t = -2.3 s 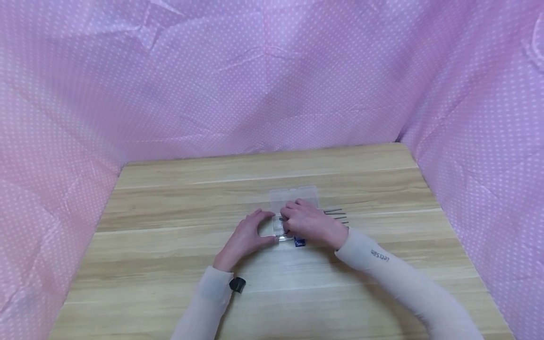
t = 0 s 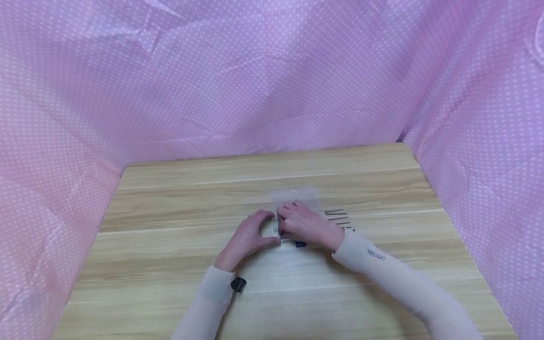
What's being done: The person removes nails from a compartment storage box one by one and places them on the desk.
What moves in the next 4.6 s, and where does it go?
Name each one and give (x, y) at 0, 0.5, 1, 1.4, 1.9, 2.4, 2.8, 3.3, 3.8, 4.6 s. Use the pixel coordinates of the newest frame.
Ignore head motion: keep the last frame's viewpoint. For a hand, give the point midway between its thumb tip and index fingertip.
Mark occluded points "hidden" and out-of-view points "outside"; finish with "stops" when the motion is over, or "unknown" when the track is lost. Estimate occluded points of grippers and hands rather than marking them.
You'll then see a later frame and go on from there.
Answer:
left hand: (275, 229) (275, 232) (276, 232) (276, 231) (277, 231) (278, 229) (281, 230) (287, 237) stops
right hand: (279, 237) (279, 234) (279, 238) (280, 238) (288, 233) (307, 232) (313, 234) stops

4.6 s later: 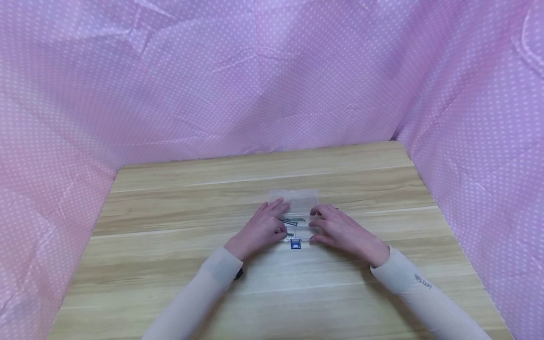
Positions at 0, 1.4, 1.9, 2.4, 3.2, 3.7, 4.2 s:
metal nail: (285, 233) (271, 223) (260, 223) (244, 225) (236, 228) stops
left hand: (284, 238) (272, 228) (260, 229) (245, 229) (236, 231) stops

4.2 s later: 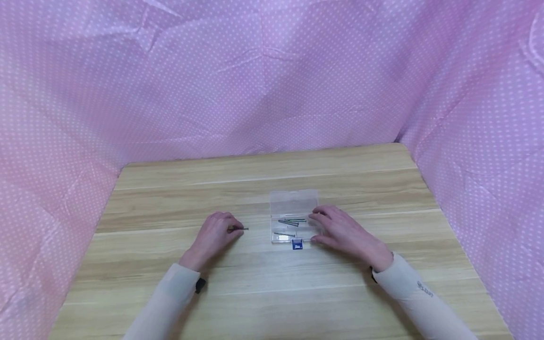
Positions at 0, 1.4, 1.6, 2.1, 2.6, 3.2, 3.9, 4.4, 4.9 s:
left hand: (239, 233) (274, 232) (278, 232) (280, 231) (281, 235) (284, 237) stops

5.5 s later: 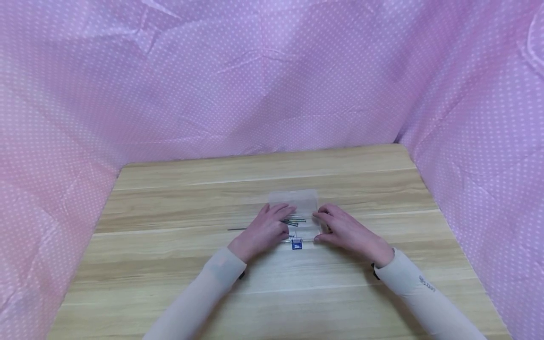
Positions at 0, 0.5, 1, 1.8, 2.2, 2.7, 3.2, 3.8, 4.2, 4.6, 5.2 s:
metal nail: (286, 236) (284, 235) (284, 233) (277, 227) (273, 227) (264, 228) (249, 228) (240, 231) stops
left hand: (285, 238) (284, 240) (283, 237) (279, 231) (274, 231) (264, 232) (250, 233) (240, 236) stops

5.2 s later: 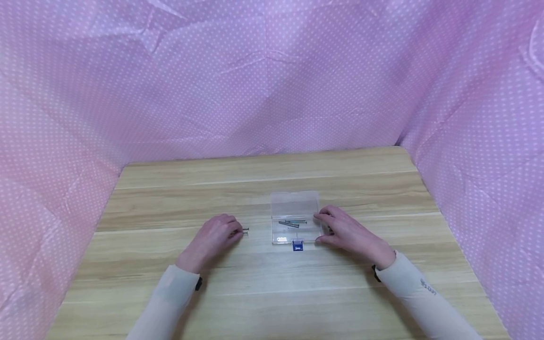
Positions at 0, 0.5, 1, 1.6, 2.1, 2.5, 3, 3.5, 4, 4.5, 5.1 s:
left hand: (238, 236) (238, 237) (244, 237) (259, 232) (273, 231) (282, 230) (289, 228) stops

